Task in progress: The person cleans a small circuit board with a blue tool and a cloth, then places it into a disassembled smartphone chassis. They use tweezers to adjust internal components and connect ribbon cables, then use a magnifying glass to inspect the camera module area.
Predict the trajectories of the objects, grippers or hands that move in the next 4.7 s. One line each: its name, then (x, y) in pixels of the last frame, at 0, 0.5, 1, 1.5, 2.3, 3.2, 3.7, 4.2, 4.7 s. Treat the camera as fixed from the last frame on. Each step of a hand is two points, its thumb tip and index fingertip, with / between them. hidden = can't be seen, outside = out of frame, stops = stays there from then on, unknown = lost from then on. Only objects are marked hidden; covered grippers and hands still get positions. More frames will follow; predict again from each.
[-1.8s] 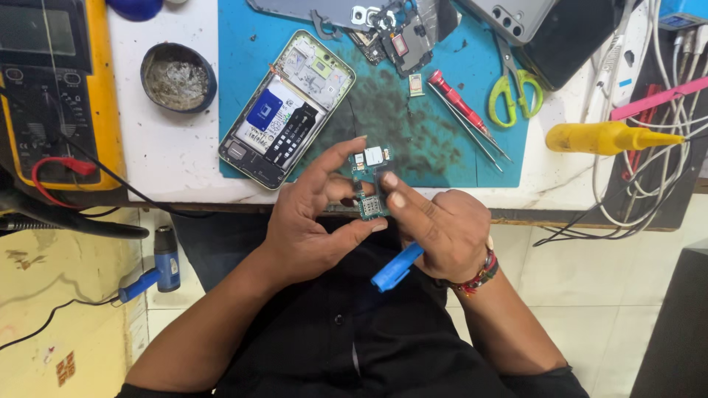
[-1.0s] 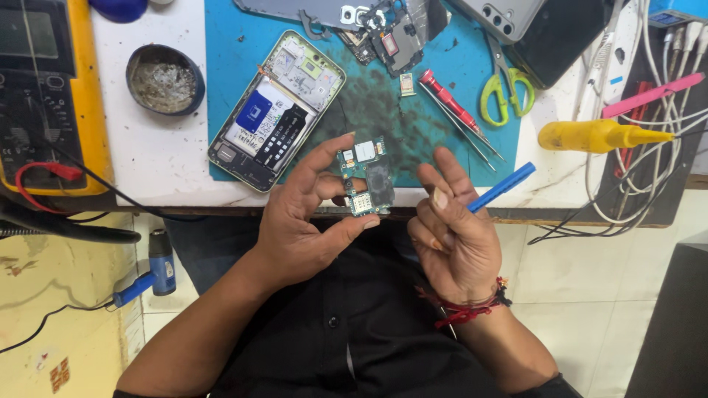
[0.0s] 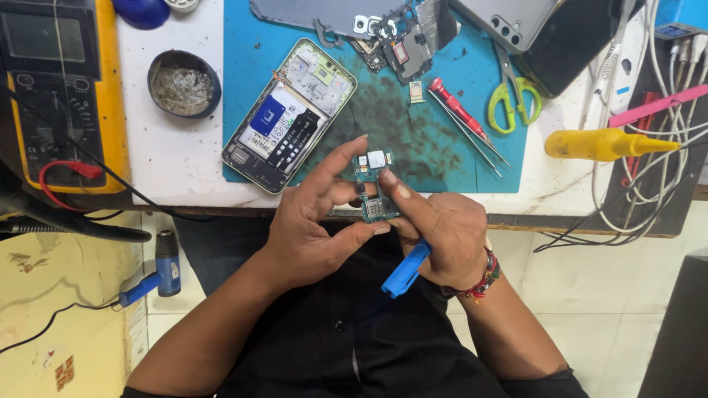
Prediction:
small green circuit board: (375, 186) (376, 181) (376, 177) (373, 181) (376, 177) (389, 187) (391, 187) (394, 194) (394, 196)
blue plastic pry tool: (406, 269) (464, 280) (509, 192) (393, 252) (471, 293) (450, 202) (458, 191) (465, 191) (463, 192)
left hand: (381, 230)/(360, 138) (379, 229)/(358, 140) (380, 225)/(357, 135) (376, 224)/(360, 136) (378, 224)/(362, 137) (388, 232)/(377, 150) (390, 232)/(376, 149) (391, 239)/(383, 154) (392, 246)/(390, 156)
right hand: (391, 211)/(395, 181) (405, 224)/(446, 211) (451, 191)/(457, 171) (385, 210)/(398, 162) (415, 223)/(437, 222) (400, 216)/(398, 201) (393, 190)/(405, 198) (426, 175)/(408, 191) (413, 190)/(411, 198)

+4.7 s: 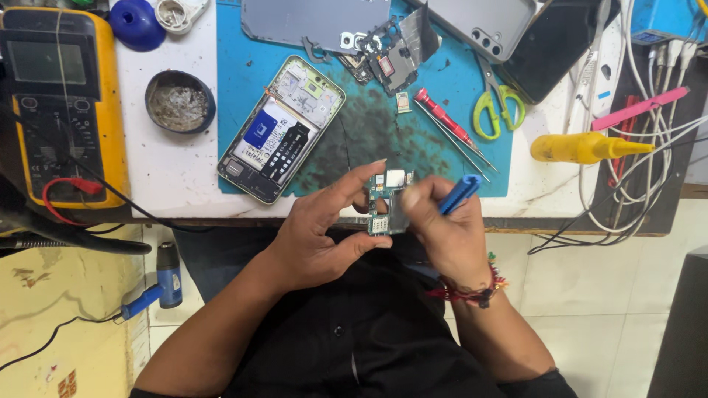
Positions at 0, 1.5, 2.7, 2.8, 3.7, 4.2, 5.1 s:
small green circuit board: (389, 201) (387, 189) (399, 137) (403, 128) stops
blue plastic pry tool: (457, 196) (458, 257) (406, 210) (345, 209) (468, 149) (474, 157) (620, 126)
left hand: (389, 249)/(384, 162) (391, 199)/(386, 193) (307, 167)/(243, 117) (305, 175)/(249, 125) (304, 170)/(256, 147) (305, 171)/(257, 150) (303, 165)/(258, 151)
right hand: (407, 194)/(406, 203) (407, 216)/(399, 216) (391, 160)/(393, 137) (355, 182)/(339, 119) (440, 169)/(411, 129) (442, 173)/(422, 134) (607, 104)/(633, 30)

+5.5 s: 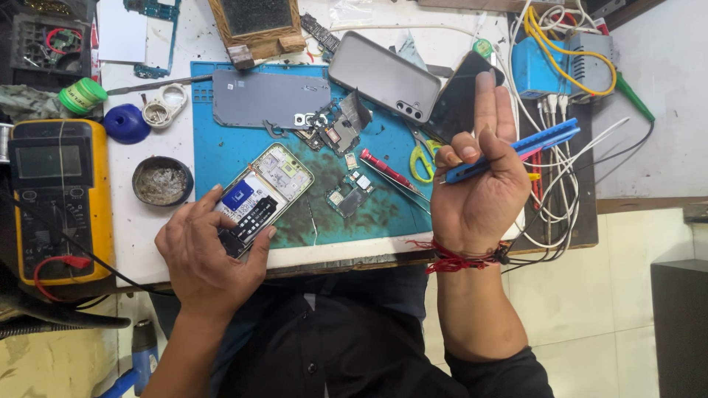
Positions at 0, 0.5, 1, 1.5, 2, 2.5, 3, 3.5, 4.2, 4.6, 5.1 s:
blue plastic pry tool: (513, 151) (511, 149) (490, 155) (478, 151) (421, 104) outside (402, 227) (332, 310) (452, 105) (467, 122) (467, 122)
open smartphone chassis with battery: (253, 200) (254, 196) (253, 192) (253, 188) (255, 196) (253, 194) (244, 193) (244, 193) (244, 193) (244, 193) (238, 197)
stained pale blue cloth: (410, 52) (410, 52) (410, 52) (410, 52) (410, 52) (420, 13) (308, 279) (275, 274) (298, 272) (307, 263) (280, 164)
left hand: (269, 231)/(229, 224) (270, 228)/(230, 221) (264, 228)/(224, 210) (266, 223)/(220, 185) (265, 230)/(229, 198) (264, 226)/(229, 196) (298, 260)/(298, 233) (248, 216)/(244, 241) (297, 262)/(288, 259) (285, 241)/(283, 246) (275, 219)/(224, 171)
right hand: (492, 136)/(504, 84) (488, 135)/(503, 85) (487, 138)/(496, 86) (449, 142)/(449, 106) (406, 102)/(410, 84) outside (322, 245)/(329, 219) (292, 314)/(286, 251) (336, 258)/(358, 181) (327, 266)/(324, 271) (295, 189)/(274, 173)

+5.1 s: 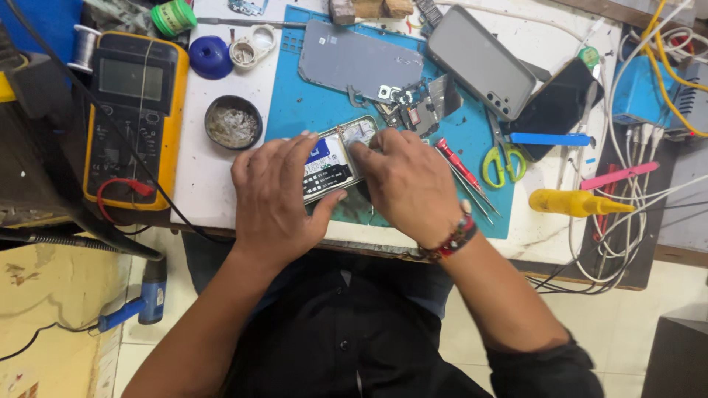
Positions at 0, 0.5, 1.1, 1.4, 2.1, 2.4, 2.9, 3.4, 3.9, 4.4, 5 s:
small green circuit board: (415, 181) (415, 181) (415, 181) (415, 181) (415, 181) (416, 186) (406, 206) stops
stained pale blue cloth: (356, 142) (360, 147) (360, 143) (362, 144) (465, 110) (465, 110) (465, 110) (458, 114) (482, 115) (392, 290) (421, 260)
left hand: (341, 195)/(311, 136) (339, 193)/(312, 165) (341, 196)/(312, 177) (342, 196)/(312, 179) (342, 200)/(317, 153) (343, 203)/(315, 151) (378, 236)/(373, 208) (409, 240)/(402, 173) (414, 244)/(405, 177) (396, 292)/(399, 266) (394, 241)/(390, 226)
right hand: (369, 169)/(354, 149) (375, 177)/(359, 150) (377, 171)/(361, 150) (373, 175)/(357, 153) (413, 204)/(441, 176) (404, 209)/(440, 174) (452, 206)/(463, 191) (476, 112)/(495, 108) (518, 109)/(524, 106) (404, 283)/(401, 276) (437, 234)/(440, 221)

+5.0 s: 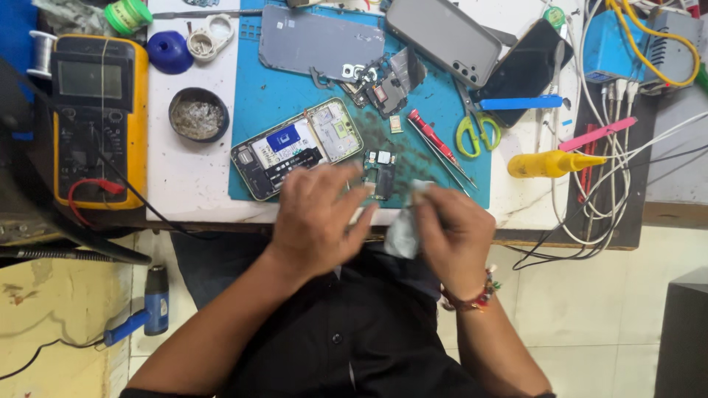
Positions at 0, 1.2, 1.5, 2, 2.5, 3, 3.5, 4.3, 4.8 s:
small green circuit board: (379, 175) (377, 161) (380, 160) (377, 163) (378, 165) (377, 166) (379, 162) stops
stained pale blue cloth: (405, 227) (387, 165) (387, 178) (384, 179) (388, 172) (393, 162) (387, 161) (388, 169) (389, 171)
left hand: (374, 210)/(369, 195) (375, 192)/(370, 177) (374, 189)/(368, 177) (374, 189)/(367, 179) stops
right hand: (419, 199)/(421, 185) (394, 199)/(387, 176) (393, 195)/(383, 171) (399, 194)/(388, 171) (397, 189)/(387, 170) (397, 188)/(384, 166) (398, 196)/(382, 171) stops

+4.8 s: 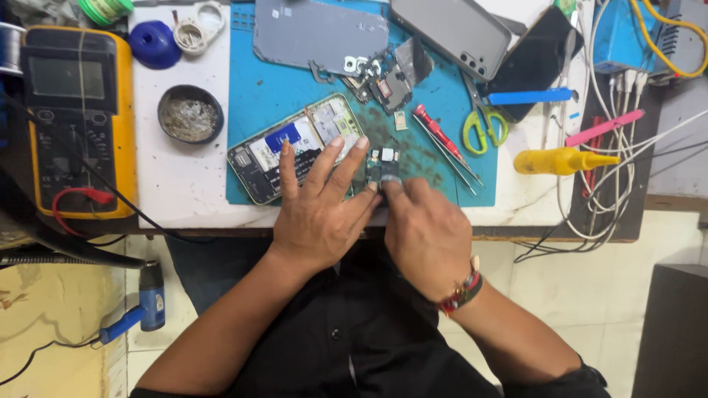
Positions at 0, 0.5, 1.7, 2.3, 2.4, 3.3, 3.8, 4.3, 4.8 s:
small green circuit board: (383, 170) (382, 170) (378, 171) (380, 170) (383, 173) (408, 162) (379, 104) (339, 127) (336, 126)
stained pale blue cloth: (389, 180) (387, 181) (395, 174) (395, 173) (391, 201) (451, 94) stops
left hand: (377, 203)/(370, 192) (376, 202)/(369, 190) (376, 200)/(367, 188) (371, 206)/(367, 192) (373, 204)/(369, 191) (310, 190)/(257, 126) (331, 179)/(345, 150) (334, 172)/(332, 166) (334, 169)/(331, 166)
right hand: (399, 204)/(387, 178) (399, 202)/(387, 178) (400, 196)/(387, 173) (400, 210)/(385, 183) (394, 225)/(382, 200) (413, 179)/(423, 178) (396, 125)/(391, 122) (360, 138)/(362, 128) (360, 132)/(361, 123)

